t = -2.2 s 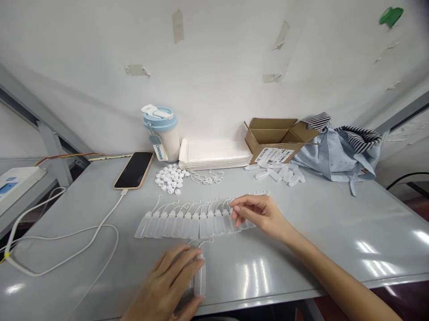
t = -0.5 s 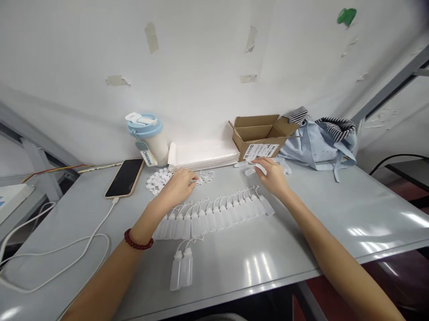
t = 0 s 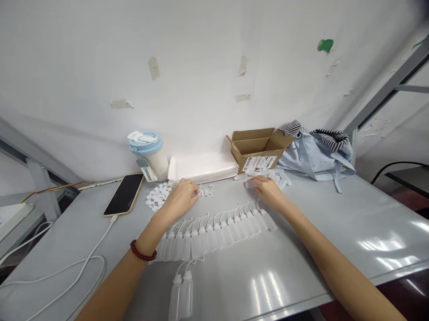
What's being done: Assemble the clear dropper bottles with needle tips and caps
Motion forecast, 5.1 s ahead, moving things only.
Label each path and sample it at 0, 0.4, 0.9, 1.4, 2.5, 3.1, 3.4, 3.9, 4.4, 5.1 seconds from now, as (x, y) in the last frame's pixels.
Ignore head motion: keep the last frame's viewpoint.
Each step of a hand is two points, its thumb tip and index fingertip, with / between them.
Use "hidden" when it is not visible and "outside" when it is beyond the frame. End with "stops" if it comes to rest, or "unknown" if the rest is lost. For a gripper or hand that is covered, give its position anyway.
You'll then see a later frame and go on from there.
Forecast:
clear dropper bottle: (251, 183) (254, 178) (235, 199) (225, 209) (230, 213) (227, 216) (228, 217) (230, 223) (225, 220) (225, 221)
white needle tip cap: hidden (195, 174) (206, 203) (212, 206) (223, 207) (222, 209) (223, 205) (225, 217) (219, 219) (219, 221)
left hand: (197, 192)/(198, 197) (194, 173)/(194, 175) (206, 200)/(207, 203) (212, 208)/(216, 206) (214, 229)/(223, 217) (217, 221)/(223, 206) (226, 230)/(231, 209) (217, 213)/(221, 210) (212, 213)/(219, 214) (217, 216)/(223, 213)
right hand: (259, 186)/(247, 182) (256, 181)/(248, 174) (229, 205)/(232, 198) (220, 214)/(224, 208) (223, 216)/(218, 203) (228, 208)/(216, 215) (227, 205)/(218, 212) (227, 211)/(222, 232) (223, 222)/(221, 235) (218, 227)/(214, 235)

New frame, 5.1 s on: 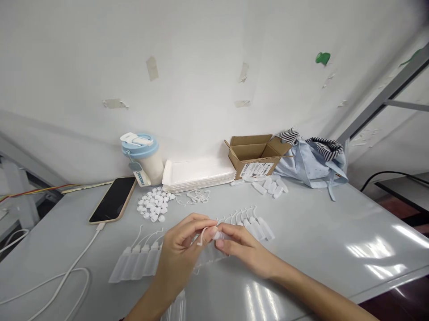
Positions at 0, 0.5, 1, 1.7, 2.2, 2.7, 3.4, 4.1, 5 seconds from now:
clear dropper bottle: (223, 236) (226, 238) (229, 239) (230, 231) (229, 242) outside (193, 319) (191, 314) (190, 311)
white needle tip cap: (216, 234) (217, 233) (220, 229) (225, 218) (224, 226) (201, 308) (191, 294) (190, 290) (189, 289)
left hand: (215, 229)/(220, 226) (216, 233)/(221, 229) (218, 232)/(221, 233) (224, 242)/(228, 231) (220, 245)/(230, 229) outside outside/(201, 312) outside/(196, 309) (188, 306)/(194, 275)
right hand: (215, 241)/(211, 249) (218, 248)/(209, 238) (224, 225)/(214, 236) (229, 213)/(222, 229) (226, 219)/(215, 242) (240, 206)/(220, 205) (237, 211)/(221, 215) (242, 205)/(227, 210) (259, 187)/(246, 189)

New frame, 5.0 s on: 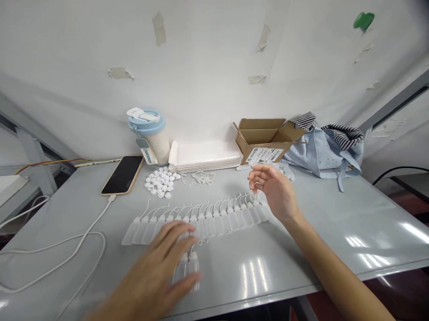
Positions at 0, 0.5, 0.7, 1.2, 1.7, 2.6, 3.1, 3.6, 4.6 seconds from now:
clear dropper bottle: hidden hidden hidden (243, 171) (235, 172) (207, 189) (217, 226) (221, 229) (214, 240)
white needle tip cap: hidden hidden hidden (183, 174) (192, 177) (197, 182) (209, 213) (215, 214) (214, 225)
left hand: (192, 268)/(198, 244) (179, 174)/(185, 175) (181, 178)/(186, 178) (183, 175)/(187, 176) (195, 185)/(193, 184) (197, 193)/(198, 193) (210, 241)/(215, 239) (219, 246)/(222, 245) (215, 284)/(223, 252)
right hand: (268, 168)/(254, 170) (258, 174)/(251, 167) (254, 173)/(246, 167) (249, 175)/(240, 171) (234, 176)/(229, 169) (203, 201)/(192, 192) (213, 246)/(211, 231) (214, 250)/(215, 232) (206, 258)/(219, 252)

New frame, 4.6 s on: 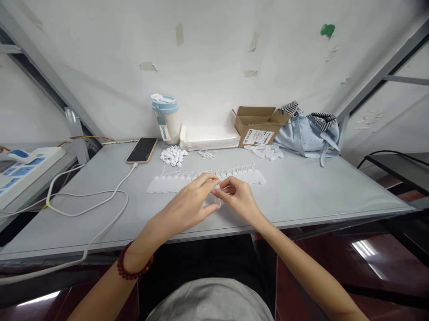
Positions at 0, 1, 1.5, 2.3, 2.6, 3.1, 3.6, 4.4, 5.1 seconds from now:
clear dropper bottle: (217, 189) (210, 212) (211, 211) (210, 208) stops
white needle tip cap: (217, 185) hidden hidden hidden hidden (208, 198) stops
clear dropper bottle: hidden hidden hidden hidden hidden hidden (258, 152) (254, 150) (242, 153)
left hand: (218, 204)/(224, 184) (212, 218)/(218, 204) (207, 213)/(212, 207) (205, 213)/(211, 210) (206, 195)/(208, 192) (194, 155)/(204, 153) (192, 159)/(203, 152) (192, 162)/(204, 157) (208, 163)/(208, 156)
right hand: (212, 190)/(221, 190) (245, 162)/(239, 177) unknown

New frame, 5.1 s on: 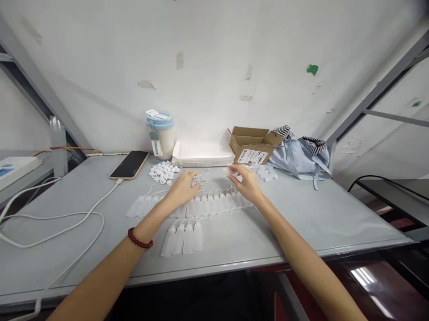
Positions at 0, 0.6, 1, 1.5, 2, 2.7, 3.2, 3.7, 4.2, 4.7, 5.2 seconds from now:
clear dropper bottle: (235, 174) (236, 172) (236, 173) (236, 173) (236, 176) (220, 181) (216, 184) (217, 183) (218, 182) (218, 184) (222, 179)
white needle tip cap: (198, 179) (195, 168) (194, 169) (192, 167) (192, 170) (208, 177) (210, 181) (211, 180) (213, 179) (214, 181) (218, 175)
left hand: (199, 183)/(200, 175) (192, 171)/(196, 168) (191, 172)/(195, 169) (190, 168)/(194, 165) (193, 168)/(193, 165) (208, 174)/(208, 175) (212, 174)/(210, 182) (213, 177)/(216, 179) (215, 180)/(218, 178) (216, 180)/(217, 185) (213, 183)/(218, 169)
right hand: (228, 174)/(226, 169) (230, 173)/(229, 169) (230, 173)/(229, 170) (230, 172)/(229, 170) (229, 174)/(227, 171) (214, 184)/(213, 176) (214, 186)/(209, 177) (215, 185)/(211, 177) (215, 187)/(213, 179) (215, 188)/(214, 177) (219, 180)/(220, 174)

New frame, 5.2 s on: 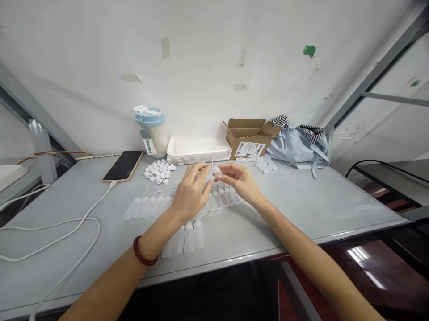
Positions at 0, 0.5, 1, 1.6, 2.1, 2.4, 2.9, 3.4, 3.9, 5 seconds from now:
clear dropper bottle: (220, 175) (220, 183) (215, 203) (212, 239) (206, 234) (204, 235) (207, 233) stops
white needle tip cap: (216, 170) (217, 174) (212, 188) (210, 224) (205, 218) stops
white needle tip cap: hidden hidden hidden hidden hidden hidden hidden hidden (200, 179) (192, 163)
left hand: (211, 179)/(215, 165) (220, 189)/(226, 176) (217, 208)/(222, 192) (211, 247)/(216, 232) (206, 243)/(212, 227) (205, 244)/(211, 227) (198, 174)/(200, 172) (198, 181)/(200, 184) (201, 181)/(198, 194) (195, 168)/(196, 159)
right hand: (217, 176)/(218, 170) (219, 179)/(221, 174) (238, 156)/(238, 162) (239, 157)/(240, 163) (240, 156)/(241, 162) (240, 156)/(241, 162) (246, 158)/(245, 163) (249, 164)/(246, 161) (241, 164)/(237, 165) (242, 164)/(241, 168)

